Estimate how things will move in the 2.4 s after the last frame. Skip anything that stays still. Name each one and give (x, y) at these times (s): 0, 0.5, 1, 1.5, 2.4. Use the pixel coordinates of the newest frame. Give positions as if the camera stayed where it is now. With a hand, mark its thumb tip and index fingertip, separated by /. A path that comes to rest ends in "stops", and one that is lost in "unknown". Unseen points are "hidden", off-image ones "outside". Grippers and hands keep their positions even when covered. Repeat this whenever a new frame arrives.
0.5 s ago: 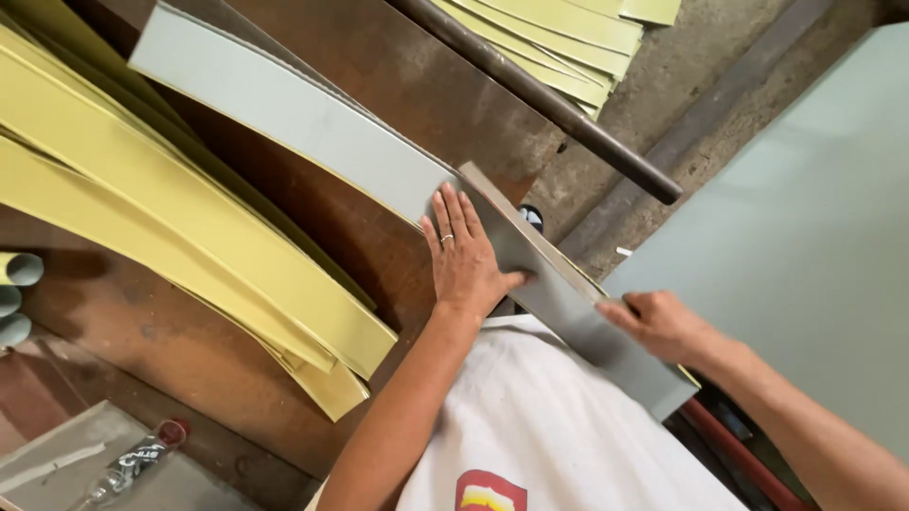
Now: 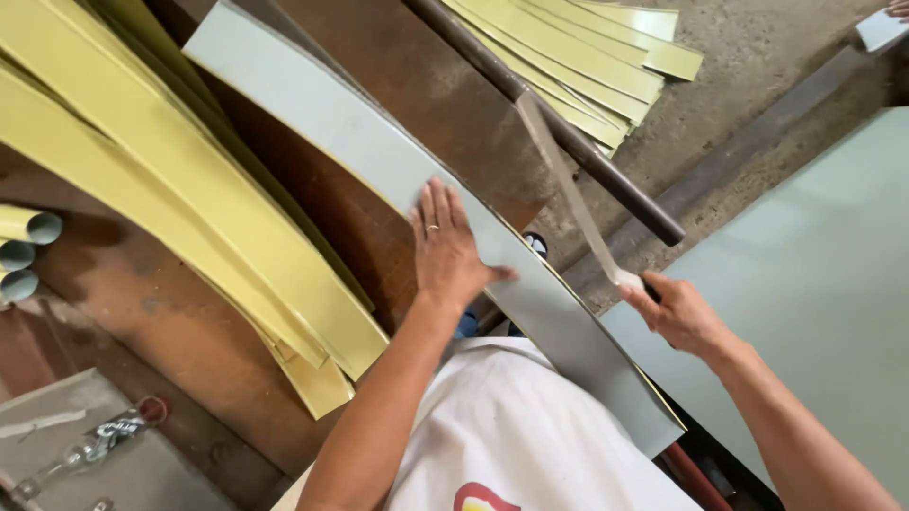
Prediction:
curved grey sheet metal strip: (460, 217) (458, 215) (461, 208) (502, 271) (502, 278)
flat metal beating bar with handle: (587, 220) (621, 249) (596, 228) (615, 313) (561, 309)
left hand: (517, 277)/(444, 186) (516, 271)/(444, 179) (535, 290)/(473, 197) (523, 304)/(458, 213) (522, 304)/(452, 216)
right hand: (622, 287)/(647, 308) (629, 256)/(630, 282) (593, 317)/(628, 336) (618, 395)/(653, 409) (613, 376)/(628, 406)

